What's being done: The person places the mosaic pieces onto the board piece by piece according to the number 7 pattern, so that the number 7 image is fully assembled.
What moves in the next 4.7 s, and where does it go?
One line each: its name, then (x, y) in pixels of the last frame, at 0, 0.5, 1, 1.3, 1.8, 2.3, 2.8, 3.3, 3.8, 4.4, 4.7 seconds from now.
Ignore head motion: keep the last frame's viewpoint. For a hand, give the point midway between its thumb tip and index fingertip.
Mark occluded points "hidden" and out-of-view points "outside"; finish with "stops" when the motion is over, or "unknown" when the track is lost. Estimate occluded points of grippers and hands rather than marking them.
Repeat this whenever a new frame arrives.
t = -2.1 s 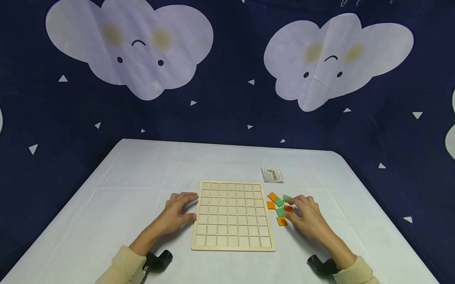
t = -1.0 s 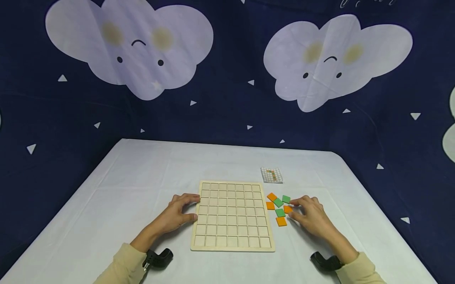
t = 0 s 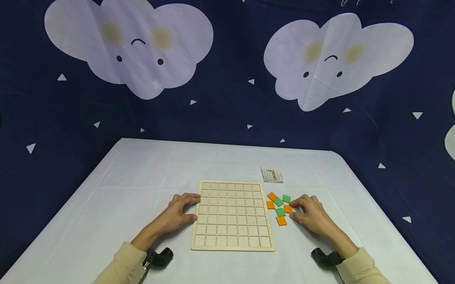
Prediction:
orange square mosaic tile: (288, 209) (288, 210) (288, 210) (286, 208) (278, 206) (267, 203) (254, 200) (243, 196) (235, 194) (228, 191) (226, 191)
right hand: (292, 210) (292, 212) (292, 211) (290, 210) (282, 208) (271, 205) (257, 201) (247, 197) (238, 195) (231, 192) (229, 192)

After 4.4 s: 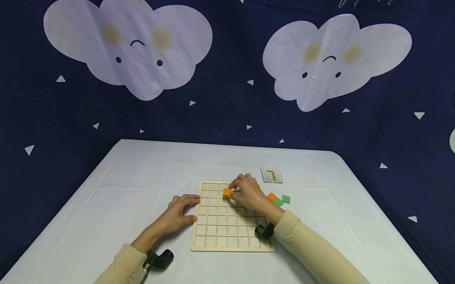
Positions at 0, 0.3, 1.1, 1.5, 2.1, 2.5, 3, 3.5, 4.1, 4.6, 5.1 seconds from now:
right hand: (230, 193) (228, 192) (225, 194) (225, 195) (224, 195) (225, 193) (233, 192) (243, 193) (258, 195) (271, 197) (282, 195)

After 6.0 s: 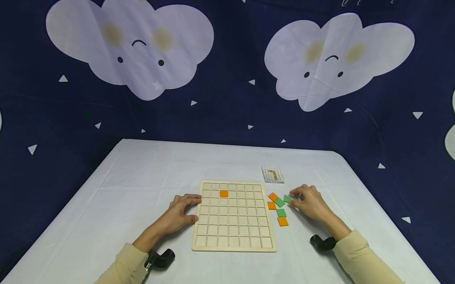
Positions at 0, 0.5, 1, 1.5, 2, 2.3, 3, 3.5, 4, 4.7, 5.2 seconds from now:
green square mosaic tile: (287, 199) (287, 199) (288, 199) (288, 198) (288, 196) (285, 195) (275, 195) (268, 195) (261, 194) (251, 194) (246, 192)
right hand: (291, 198) (291, 200) (292, 200) (293, 200) (292, 198) (289, 197) (280, 197) (272, 197) (265, 197) (255, 195) (249, 194)

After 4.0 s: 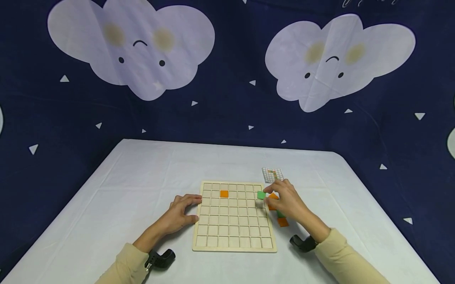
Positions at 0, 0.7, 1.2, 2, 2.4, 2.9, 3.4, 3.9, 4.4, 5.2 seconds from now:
green square mosaic tile: (262, 195) (252, 194) (246, 192) (239, 191) (236, 192) (235, 192) (233, 193) stops
right hand: (265, 197) (255, 196) (250, 194) (241, 193) (239, 193) (237, 193) stops

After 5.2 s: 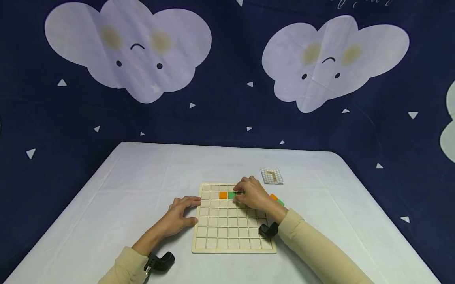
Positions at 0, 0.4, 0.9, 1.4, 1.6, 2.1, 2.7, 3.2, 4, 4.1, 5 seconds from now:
right hand: (234, 195) (237, 194) (243, 195) (254, 197) (259, 198) (267, 204) (270, 207) (272, 208) (275, 208) (275, 208) (271, 205)

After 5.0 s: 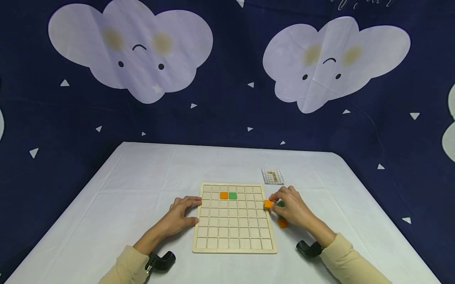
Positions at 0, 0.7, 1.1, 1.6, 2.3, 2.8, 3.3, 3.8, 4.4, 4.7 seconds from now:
orange square mosaic tile: (269, 204) (260, 201) (255, 198) (250, 196) (246, 194) (243, 193) stops
right hand: (272, 205) (264, 202) (259, 200) (254, 197) (249, 195) (246, 194) (245, 196) stops

